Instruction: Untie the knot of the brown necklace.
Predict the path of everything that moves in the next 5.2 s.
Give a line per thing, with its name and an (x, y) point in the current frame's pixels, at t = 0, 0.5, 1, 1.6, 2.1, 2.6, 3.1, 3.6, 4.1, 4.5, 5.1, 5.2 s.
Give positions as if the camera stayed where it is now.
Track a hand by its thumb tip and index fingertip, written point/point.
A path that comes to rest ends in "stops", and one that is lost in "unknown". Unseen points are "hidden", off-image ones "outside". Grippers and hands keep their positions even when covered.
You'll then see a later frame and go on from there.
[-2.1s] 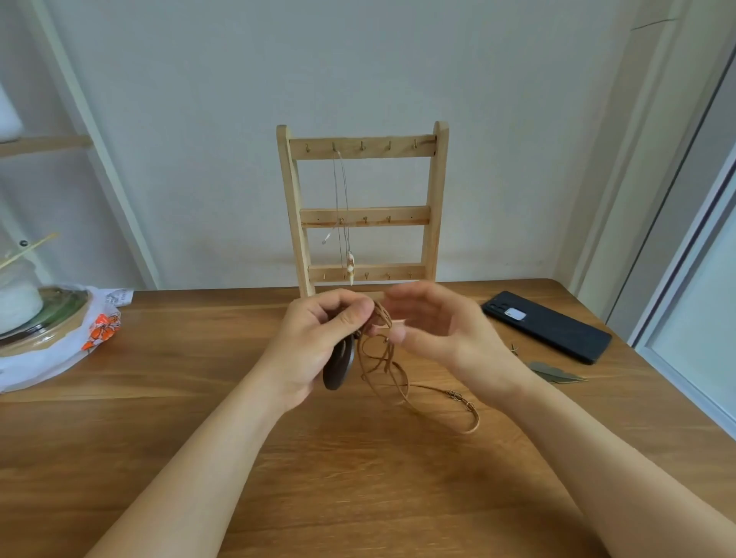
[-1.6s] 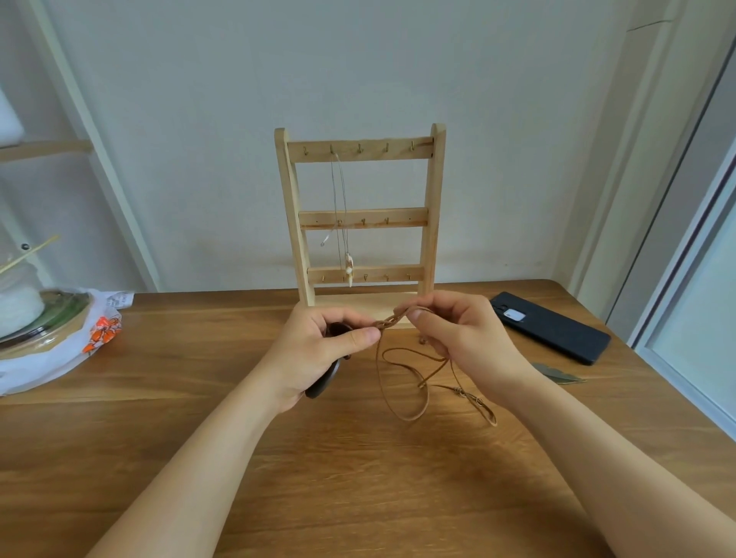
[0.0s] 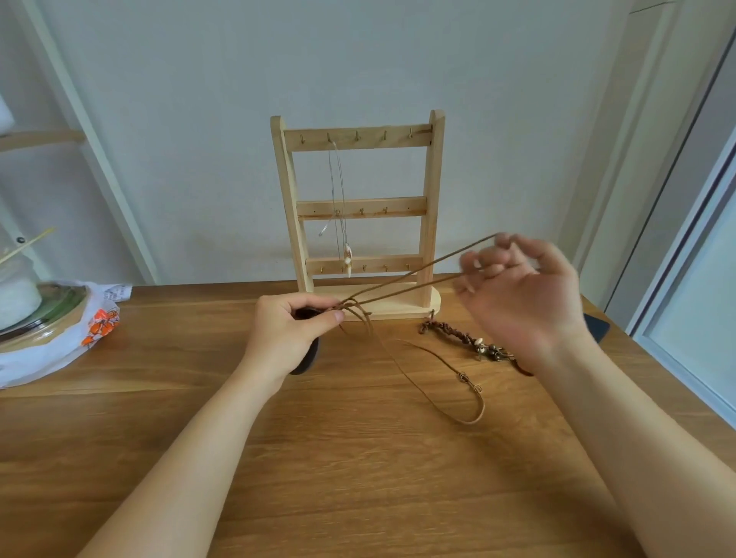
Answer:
brown cord necklace with round dark pendant: (306, 358) (306, 355) (339, 363) (349, 367) (348, 372) (338, 372) (349, 384) (328, 364) (302, 362) (263, 343) (229, 334) (236, 332)
left hand: (341, 312)/(338, 298) (331, 322)/(326, 309) (358, 329)/(370, 315) (378, 334)/(379, 321) (379, 335)/(383, 326) (372, 335)/(378, 323) (387, 350)/(391, 338) (363, 320)/(370, 313) (329, 296)/(331, 300) (248, 283)/(249, 284) (198, 293)/(195, 300) (214, 289)/(212, 296)
right hand: (511, 246)/(502, 238) (555, 248)/(543, 270) (388, 325)/(384, 309) (398, 324)/(391, 325) (393, 332)/(388, 326) (405, 328)/(404, 330) (398, 347)/(396, 345) (429, 319)/(434, 317) (459, 284)/(466, 285) (487, 281)/(489, 263) (518, 262)/(505, 264) (511, 250)/(501, 255)

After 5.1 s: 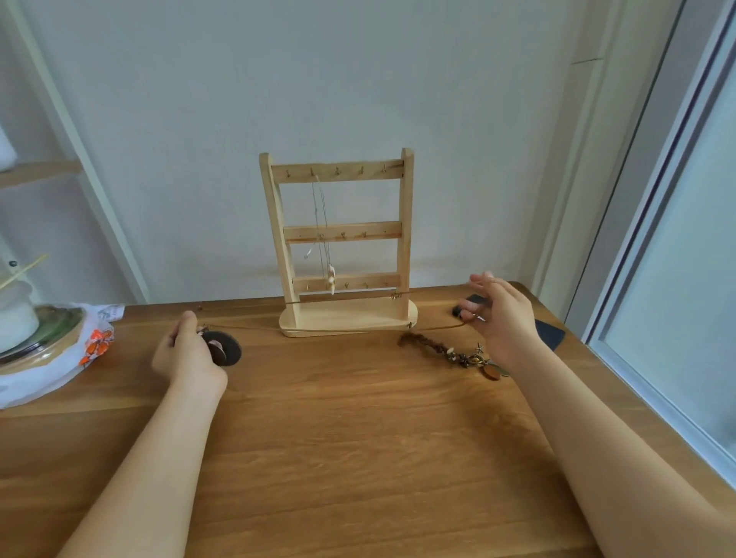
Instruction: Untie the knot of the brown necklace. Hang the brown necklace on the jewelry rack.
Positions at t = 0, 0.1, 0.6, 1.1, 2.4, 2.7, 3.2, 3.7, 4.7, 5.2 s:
brown cord necklace with round dark pendant: (222, 349) (229, 346) (297, 340) (312, 345) outside outside outside (288, 248) (389, 251) (372, 208)
left hand: (192, 310)/(189, 317) (206, 307)/(204, 313) (294, 318)/(288, 307) (318, 248)/(319, 230) outside outside outside outside outside outside
right hand: (481, 277)/(471, 279) (474, 267)/(467, 270) (405, 172)/(406, 160) outside outside outside outside (386, 65)/(381, 88) (384, 27)/(381, 57) outside/(335, 6)

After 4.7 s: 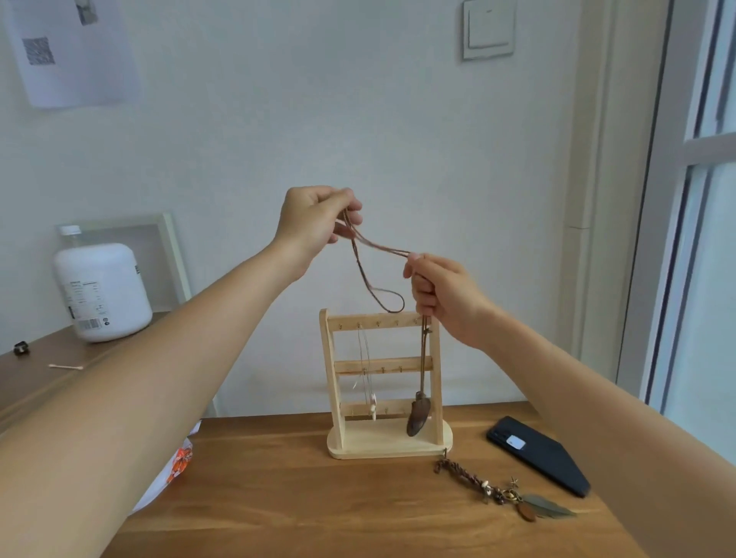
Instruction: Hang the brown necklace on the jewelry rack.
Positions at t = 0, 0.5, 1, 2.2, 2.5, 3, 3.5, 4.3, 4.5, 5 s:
brown cord necklace with round dark pendant: (419, 414) (404, 382) (442, 416) (426, 417) (394, 407) (426, 438) (398, 446) (403, 441) (406, 440) (410, 442)
left hand: (350, 197)/(358, 213) (374, 222)/(384, 247) (372, 302)/(375, 309) (348, 302)/(354, 310) (351, 322)/(353, 338) (368, 343)/(374, 350) (369, 395)/(369, 391) (386, 423)/(386, 419) (386, 418)/(386, 413) (395, 415)/(403, 431)
right hand: (408, 254)/(406, 275) (374, 230)/(375, 253) (390, 308)/(392, 315) (391, 309)/(391, 311) (391, 317)/(388, 321) (391, 341)/(393, 340) (392, 405)/(394, 396) (401, 415)/(393, 425) (401, 413)/(398, 413) (408, 415)/(399, 420)

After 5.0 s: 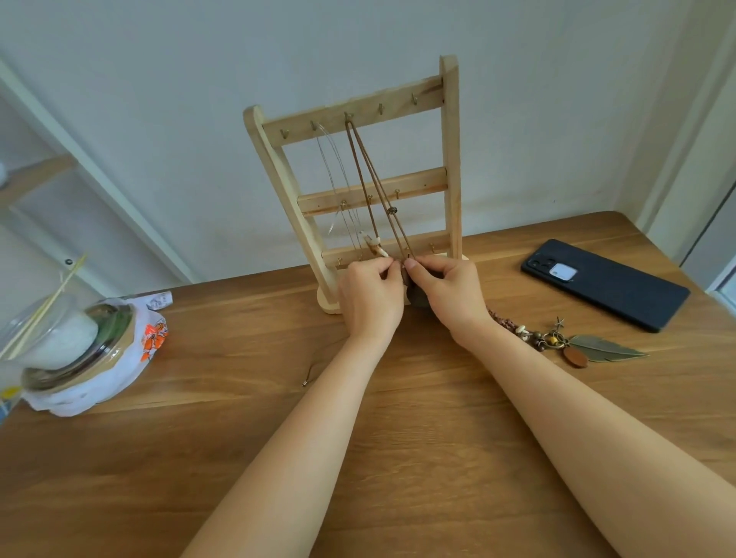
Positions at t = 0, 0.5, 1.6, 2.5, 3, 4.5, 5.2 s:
brown cord necklace with round dark pendant: (416, 293) (416, 293) (418, 284) (391, 256) (391, 252) (395, 286) (391, 281)
left hand: (395, 262)/(406, 282) (385, 229)/(395, 237) (384, 270)/(398, 282) (385, 272)/(398, 294) (387, 274)/(394, 294) (392, 221)/(388, 224) (404, 220)/(393, 228)
right hand: (413, 260)/(401, 268) (411, 264)/(401, 278) (400, 270)/(401, 261) (404, 275)/(392, 261) (407, 276)/(382, 253) (409, 285)/(387, 260) (400, 279)/(391, 242)

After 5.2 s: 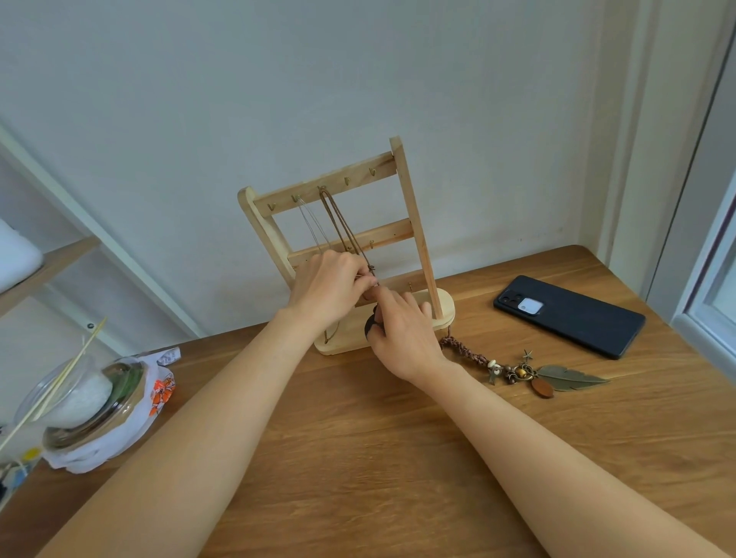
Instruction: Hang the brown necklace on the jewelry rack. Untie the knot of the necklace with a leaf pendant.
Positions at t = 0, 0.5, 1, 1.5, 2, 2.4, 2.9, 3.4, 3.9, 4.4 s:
left hand: (376, 271)/(369, 278) (369, 270)/(364, 271) (315, 206)/(313, 203) (322, 174)/(326, 174) (302, 193)/(303, 190) (309, 200)/(310, 203) (318, 216)/(323, 223) (324, 229)/(324, 220) (308, 285)/(314, 278) (391, 434)/(399, 422)
right hand: (379, 324)/(368, 291) (389, 330)/(375, 292) (383, 345)/(378, 290) (378, 340)/(376, 283) (385, 337)/(371, 290) (385, 340)/(371, 293) (384, 342)/(377, 299) (391, 327)/(376, 300) (414, 328)/(398, 325) (475, 341)/(466, 343)

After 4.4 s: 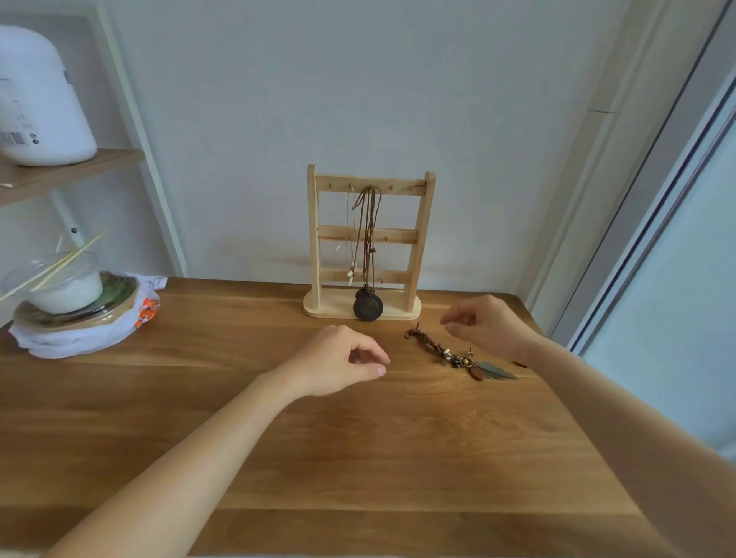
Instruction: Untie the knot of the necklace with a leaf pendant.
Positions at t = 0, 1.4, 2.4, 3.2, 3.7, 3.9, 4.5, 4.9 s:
beaded necklace with leaf pendant: (457, 359) (391, 335) (395, 347) (393, 354) (390, 346) stops
left hand: (384, 367)/(390, 362) (373, 333)/(380, 332) (358, 331)/(362, 327) (368, 349)/(369, 354) (352, 330)/(355, 328) (355, 340)/(364, 332) (377, 343)/(380, 337) (373, 344)/(377, 343)
right hand: (449, 325)/(442, 325) (390, 344)/(389, 338) (390, 351)/(386, 343) (389, 355)/(385, 347) (389, 348)/(384, 341) (390, 345)/(386, 341) (393, 337)/(388, 346) (385, 348)/(379, 341)

